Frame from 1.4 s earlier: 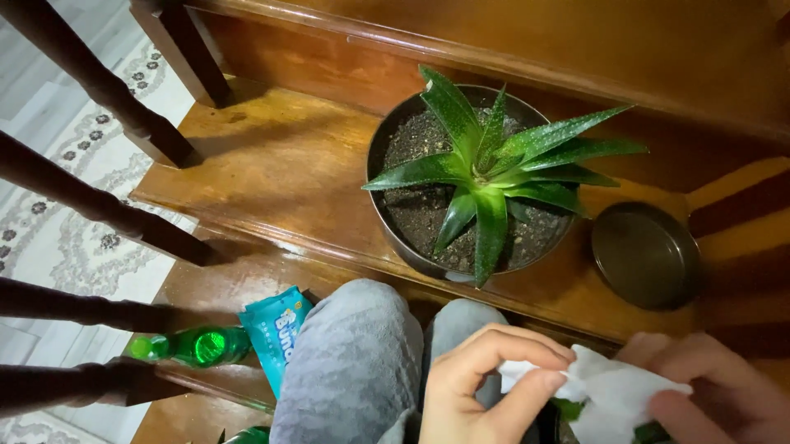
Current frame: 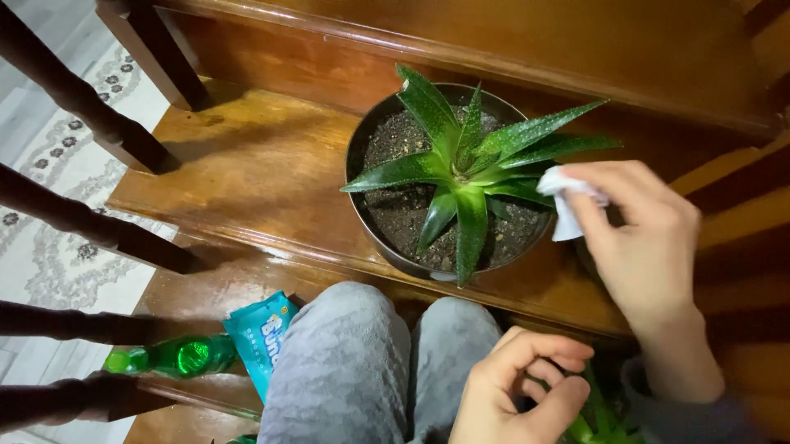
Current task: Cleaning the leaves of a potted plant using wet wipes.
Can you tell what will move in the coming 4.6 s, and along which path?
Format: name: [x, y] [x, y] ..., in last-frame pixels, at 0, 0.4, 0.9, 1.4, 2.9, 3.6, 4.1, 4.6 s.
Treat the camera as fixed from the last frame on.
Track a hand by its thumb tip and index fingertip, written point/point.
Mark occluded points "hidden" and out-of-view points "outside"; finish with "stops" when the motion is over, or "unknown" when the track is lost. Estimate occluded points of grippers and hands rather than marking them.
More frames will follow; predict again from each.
white wet wipe: [567, 197] [624, 245] [587, 240] [583, 210] [603, 185] [628, 204] [589, 181] [551, 170]
left hand: [583, 380]/[589, 354] [538, 349]/[541, 333] [427, 191]/[423, 204] [521, 175]/[507, 107] [524, 162]/[483, 104] [527, 188]/[539, 125] [517, 159]/[524, 102] [515, 155]/[522, 101]
right hand: [571, 183]/[561, 175] [626, 237]/[612, 219] [584, 212]/[571, 196] [589, 183]/[574, 163] [600, 188]/[597, 166] [598, 184]/[594, 183] [578, 198]/[535, 186] [543, 185]/[532, 198]

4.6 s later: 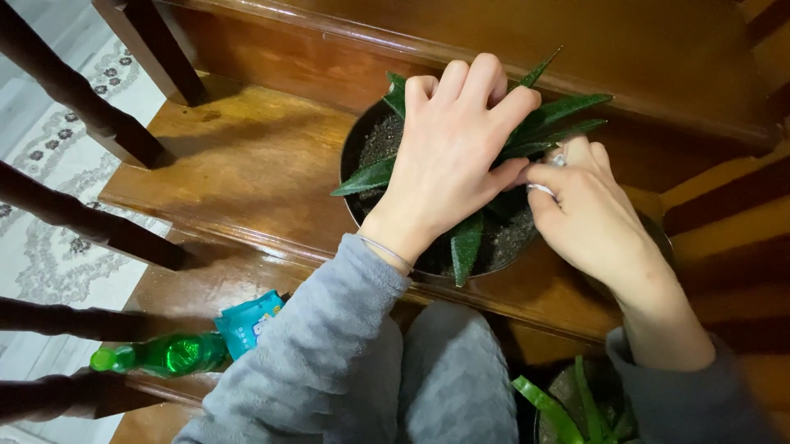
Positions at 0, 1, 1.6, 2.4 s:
left hand: [513, 160]/[522, 106] [517, 163]/[517, 111] [509, 191]/[508, 177] [495, 185]/[483, 197]
right hand: [541, 191]/[529, 204] [534, 175]/[535, 187] [529, 172]/[523, 183] [528, 180]/[518, 153]

